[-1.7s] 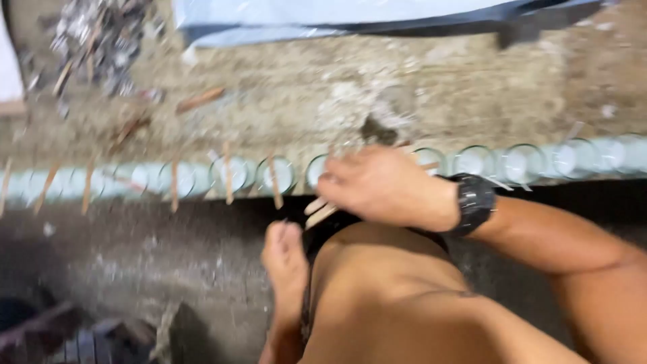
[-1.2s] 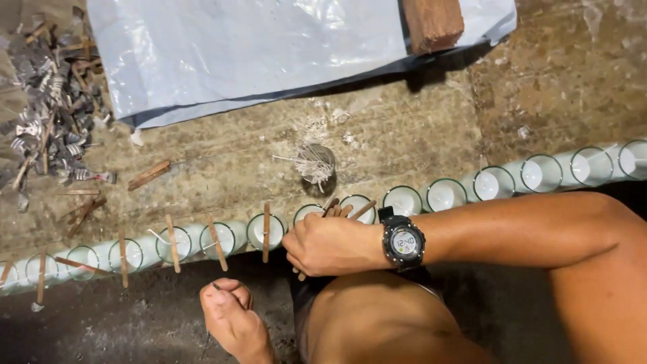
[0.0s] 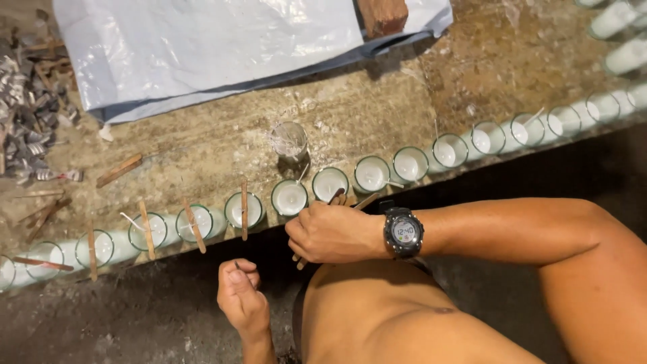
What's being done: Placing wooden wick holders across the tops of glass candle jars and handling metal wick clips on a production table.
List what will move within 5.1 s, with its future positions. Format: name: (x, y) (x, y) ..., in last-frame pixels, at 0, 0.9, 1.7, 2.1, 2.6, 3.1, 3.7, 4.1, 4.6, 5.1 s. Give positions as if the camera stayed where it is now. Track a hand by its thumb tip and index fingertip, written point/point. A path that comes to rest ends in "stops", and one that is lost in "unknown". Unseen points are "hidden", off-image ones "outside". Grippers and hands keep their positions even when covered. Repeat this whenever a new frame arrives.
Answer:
bundle of wooden sticks: (339, 202) (393, 155) (349, 206) (365, 201) (366, 184) (399, 135) (403, 139) (391, 147) (324, 186) (338, 178)
thin metal tool: (238, 267) (316, 202) (316, 215) (332, 206) (338, 200) (307, 198) (319, 192) (307, 185) (229, 273) (251, 260)
wooden wick holder stick: hidden hidden hidden hidden hidden (353, 166) (360, 162) (343, 174) (293, 217) (291, 222)
left hand: (234, 270)/(254, 269) (313, 199)/(326, 205) (332, 208)/(329, 202) (355, 213)/(345, 202) (352, 193)/(352, 197) (323, 189)/(325, 195) (318, 198)/(321, 189) (306, 196)/(305, 179) (233, 285)/(232, 266) (256, 269)/(245, 252)
right hand: (298, 238)/(312, 237) (361, 189)/(358, 185) (358, 207)/(356, 193) (352, 215)/(350, 207) (356, 188)/(350, 182) (380, 150)/(383, 142) (377, 146)/(387, 141) (363, 158)/(368, 153) (301, 197)/(314, 186) (315, 186)/(327, 178)

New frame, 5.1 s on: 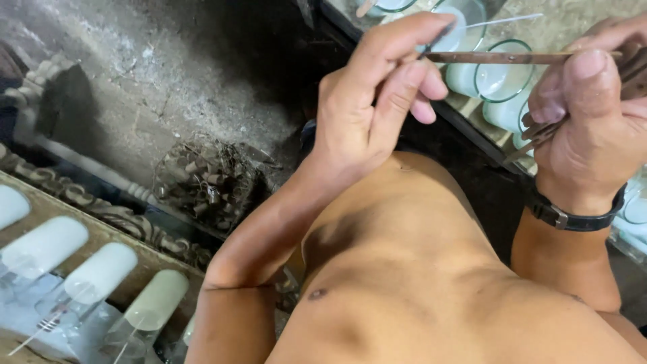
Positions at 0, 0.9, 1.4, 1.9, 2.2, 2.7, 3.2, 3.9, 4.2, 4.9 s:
bundle of wooden sticks: (625, 76) outside outside outside outside outside outside (535, 129) (582, 38) (537, 30)
thin metal tool: (430, 45) (610, 89) (614, 84) outside outside (646, 89) (546, 115) (431, 106) (448, 58) (437, 66)
wooden wick holder stick: (511, 58) outside (640, 73) outside (631, 56) (629, 64) outside (497, 109) (515, 12) (500, 20)
left hand: (417, 66)/(440, 21) (592, 98)/(586, 103) (590, 98)/(588, 88) (641, 90)/(615, 103) (645, 89)/(615, 119) (630, 105)/(604, 123) (541, 121)/(544, 121) (466, 117)/(447, 125) (469, 60)/(456, 70) (459, 65)/(454, 71)
right hand: (589, 48)/(589, 56) outside outside outside outside (642, 107)/(642, 94) outside (528, 106)/(523, 88) (561, 45)/outside (497, 51)/(485, 38)

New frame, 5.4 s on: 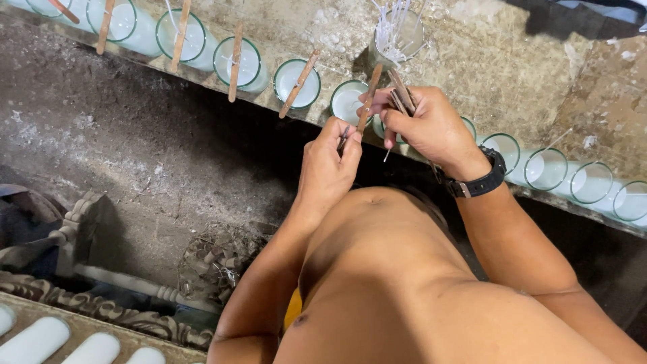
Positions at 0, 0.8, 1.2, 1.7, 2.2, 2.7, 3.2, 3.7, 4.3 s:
right hand: (388, 119)/(377, 105) (389, 119)/(375, 102) (386, 121)/(373, 101) (387, 117)/(375, 97) (384, 123)/(371, 104) (381, 117)/(368, 105) (382, 118)/(369, 100) (382, 113)/(371, 97) (375, 111)/(364, 98)

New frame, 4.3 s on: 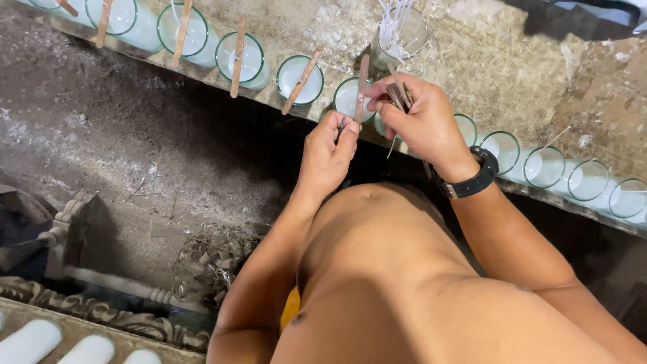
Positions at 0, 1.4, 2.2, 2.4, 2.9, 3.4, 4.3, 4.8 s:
bundle of wooden sticks: (400, 95) (378, 98) (392, 92) (425, 92) (484, 120) (636, 56) (499, 137) (442, 144)
thin metal tool: (338, 132) (328, 136) (330, 133) (329, 130) (431, 171) (469, 179) (406, 191) (341, 192)
wooden wick holder stick: hidden hidden hidden hidden (470, 148) (511, 137) (449, 165) (382, 158)
left hand: (351, 125)/(357, 132) (345, 127)/(344, 140) (346, 122)/(334, 145) (351, 119)/(323, 145) (466, 187)/(444, 172) (499, 170)/(495, 182) (436, 188)/(426, 188) (362, 182)/(364, 185)
right hand: (379, 107)/(368, 94) (363, 110)/(364, 104) (375, 100)/(370, 89) (392, 84)/(389, 88) (537, 52)/(502, 73) (581, 64)/(572, 63) (467, 149)/(455, 145) (429, 158)/(410, 138)

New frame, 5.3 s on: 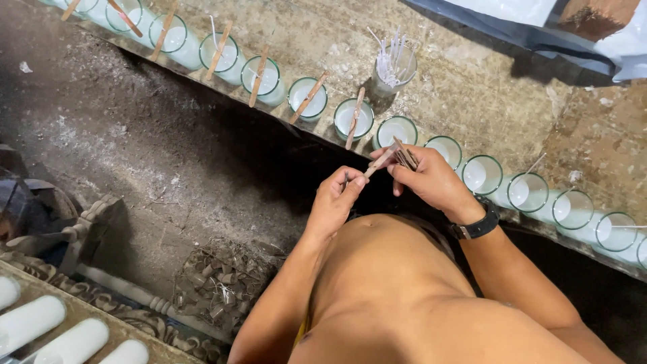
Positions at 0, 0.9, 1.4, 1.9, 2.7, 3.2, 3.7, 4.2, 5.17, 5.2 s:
bundle of wooden sticks: (406, 158) (446, 147) (495, 146) (493, 152) (498, 155) (490, 155) (492, 156) (486, 172) (577, 162) (581, 164)
thin metal tool: (344, 185) (365, 170) (379, 160) (362, 177) (391, 168) (380, 170) (370, 176) (440, 187) (420, 212) (419, 213)
wooden wick holder stick: (380, 162) (397, 140) (399, 136) (395, 140) (409, 140) (400, 138) stops
wooden wick holder stick: hidden hidden hidden hidden hidden hidden (512, 130) (502, 150) (466, 193) (466, 193)
left hand: (362, 178)/(367, 180) (384, 162)/(382, 171) (398, 153)/(392, 174) (383, 166)/(380, 180) (409, 165)/(413, 176) (394, 165)/(397, 174) (388, 167)/(382, 174) (466, 194)/(455, 195) (439, 210)/(434, 211) (439, 211)/(434, 213)
right hand: (391, 169)/(378, 165) (430, 156)/(422, 123) (470, 138)/(465, 120) (507, 120)/(486, 114) (503, 126)/(487, 118) (501, 124)/(481, 118) (499, 125)/(487, 120) (506, 124)/(483, 142) (558, 153)/(533, 146) (562, 153)/(536, 145)

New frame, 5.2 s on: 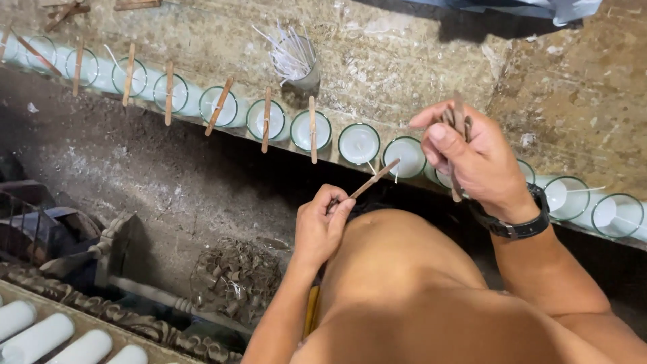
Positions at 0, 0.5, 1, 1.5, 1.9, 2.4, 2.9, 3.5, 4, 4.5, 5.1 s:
bundle of wooden sticks: (457, 136) (466, 131) (465, 128) (456, 138) (475, 151) (399, 177) (438, 203) (499, 192) (500, 194) (510, 189) (515, 188)
thin metal tool: (331, 206) (342, 199) (333, 191) (333, 175) (331, 184) (349, 223) (358, 224) (368, 224) (371, 218) (373, 214) (374, 212)
wooden wick holder stick: (374, 179) (384, 171) (367, 159) (356, 144) (360, 146) (356, 143) stops
wooden wick holder stick: hidden hidden hidden hidden hidden (384, 203) (403, 228) (389, 189) (395, 184) (397, 182) (398, 178)
left hand: (351, 201)/(347, 203) (361, 195)/(355, 200) (352, 183)/(349, 187) (350, 165)/(348, 179) (342, 172)/(343, 186) (373, 229)/(373, 226) (389, 239)/(394, 243) (386, 214)/(388, 217) (389, 208)/(392, 215) (390, 204)/(392, 212) (392, 201)/(394, 210)
right hand: (433, 128)/(413, 122) (442, 124)/(425, 121) (441, 123)/(424, 120) (433, 132)/(417, 130) (456, 136)/(439, 135) (383, 163)/(375, 171) (408, 218)/(401, 206) (475, 202)/(454, 180) (475, 200)/(456, 190) (486, 196)/(467, 184) (488, 195)/(469, 183)

